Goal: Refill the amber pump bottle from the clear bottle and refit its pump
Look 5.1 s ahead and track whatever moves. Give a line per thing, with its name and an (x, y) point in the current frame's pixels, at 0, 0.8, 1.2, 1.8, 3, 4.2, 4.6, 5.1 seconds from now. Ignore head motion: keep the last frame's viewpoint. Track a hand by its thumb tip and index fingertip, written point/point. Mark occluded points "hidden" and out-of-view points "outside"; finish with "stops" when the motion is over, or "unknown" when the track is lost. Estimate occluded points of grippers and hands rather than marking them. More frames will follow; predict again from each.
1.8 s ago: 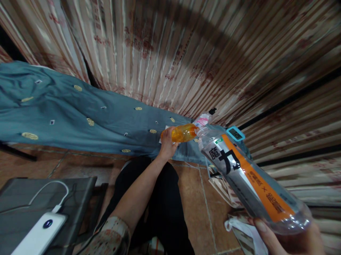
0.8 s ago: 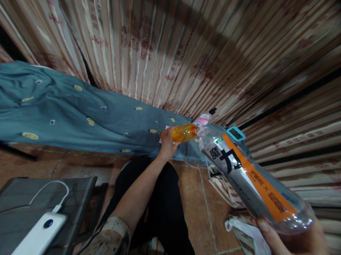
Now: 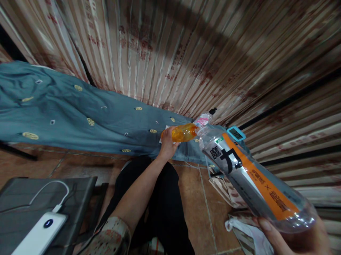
clear bottle with orange and silver label: (254, 178) (254, 178) (254, 178) (254, 178) (252, 178) (249, 179) (247, 179) (247, 177)
right hand: (254, 212)/(294, 198) (256, 210)/(292, 195) (254, 210)/(292, 195) (256, 210)/(293, 196) (253, 213)/(288, 198) (251, 214)/(280, 199) (252, 215)/(276, 199) (252, 213)/(271, 198)

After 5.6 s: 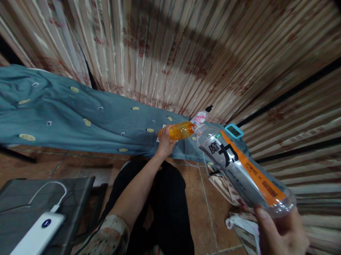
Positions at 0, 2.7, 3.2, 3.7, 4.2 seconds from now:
clear bottle with orange and silver label: (244, 171) (253, 166) (254, 164) (256, 164) (259, 163)
right hand: (251, 200)/(268, 187) (264, 198)/(288, 176) (265, 196)/(299, 174) (267, 194)/(299, 171) (268, 193)/(304, 168)

